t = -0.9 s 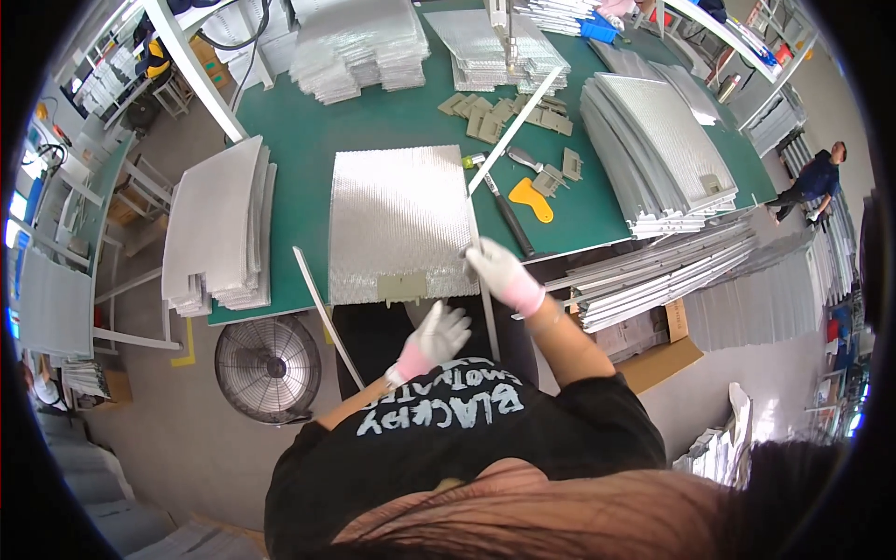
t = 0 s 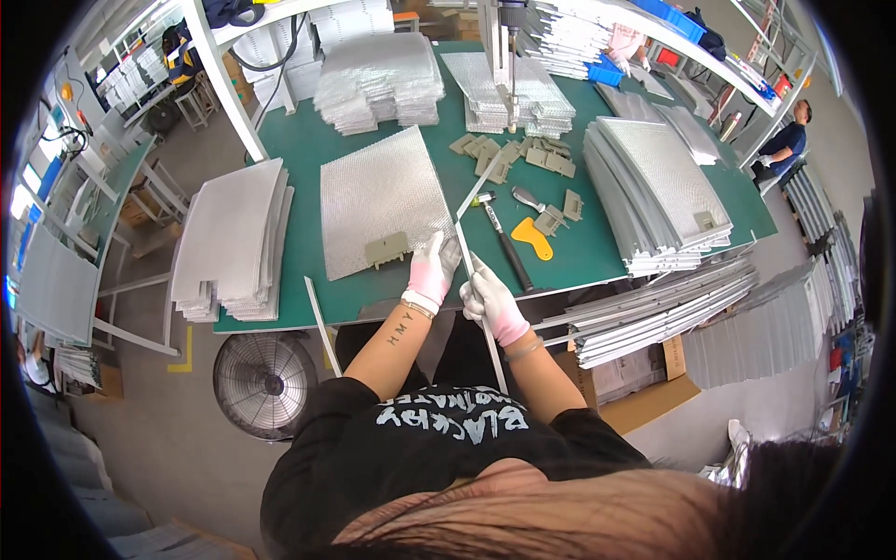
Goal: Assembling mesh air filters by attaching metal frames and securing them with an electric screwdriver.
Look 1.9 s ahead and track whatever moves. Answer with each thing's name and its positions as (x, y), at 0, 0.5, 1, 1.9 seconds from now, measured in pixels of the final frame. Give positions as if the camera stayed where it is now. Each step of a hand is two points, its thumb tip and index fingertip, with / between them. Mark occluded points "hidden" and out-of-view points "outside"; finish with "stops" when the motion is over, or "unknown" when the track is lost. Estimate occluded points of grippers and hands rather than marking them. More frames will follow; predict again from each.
silver mesh filter panel with latch: (385, 202) (370, 215) (370, 222) (321, 168)
bent metal frame strip: (473, 283) (482, 288) (479, 286) (492, 292)
left hand: (439, 234)/(445, 232) (434, 234)/(440, 230) (319, 283)/(322, 275) (261, 326)/(262, 297)
right hand: (474, 272)/(468, 252) (452, 230)/(447, 223) (446, 235)/(454, 238) (465, 232)/(463, 233)

